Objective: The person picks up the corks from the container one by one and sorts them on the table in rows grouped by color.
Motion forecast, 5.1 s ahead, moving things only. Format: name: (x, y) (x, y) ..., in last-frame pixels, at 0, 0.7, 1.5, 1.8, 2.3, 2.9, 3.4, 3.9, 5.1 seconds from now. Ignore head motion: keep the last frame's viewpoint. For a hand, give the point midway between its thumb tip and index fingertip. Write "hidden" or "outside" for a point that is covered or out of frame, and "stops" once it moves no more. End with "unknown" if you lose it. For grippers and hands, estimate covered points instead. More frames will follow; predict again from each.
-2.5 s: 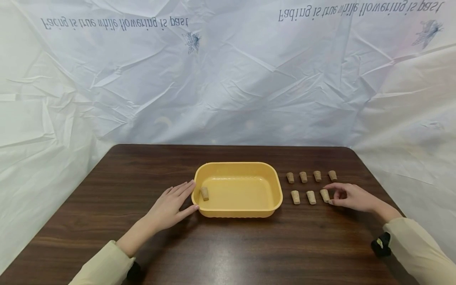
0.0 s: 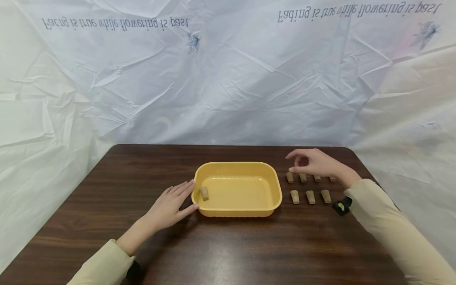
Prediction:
light tan cork: (204, 193) (204, 193) (204, 193) (204, 193) (205, 193) (207, 190) (222, 175) (244, 167) (310, 165)
right hand: (291, 166) (238, 166) (215, 182) (211, 189) (207, 194) (208, 192) (222, 177) (245, 169) (313, 167)

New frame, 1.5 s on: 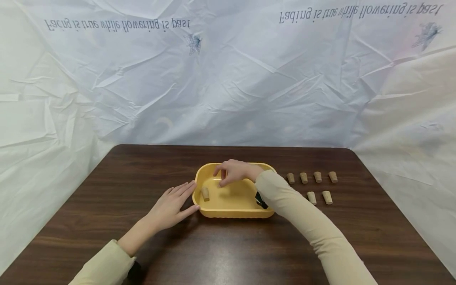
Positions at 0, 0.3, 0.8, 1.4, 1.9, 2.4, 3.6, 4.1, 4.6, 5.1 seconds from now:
light tan cork: (206, 194) (206, 194) (206, 194) (208, 191) (223, 176) (246, 168) (311, 166) (328, 179) (338, 193) (344, 197)
right hand: (216, 182) (212, 190) (208, 195) (209, 193) (223, 177) (246, 170) (315, 168) (332, 181) (343, 193) (349, 197)

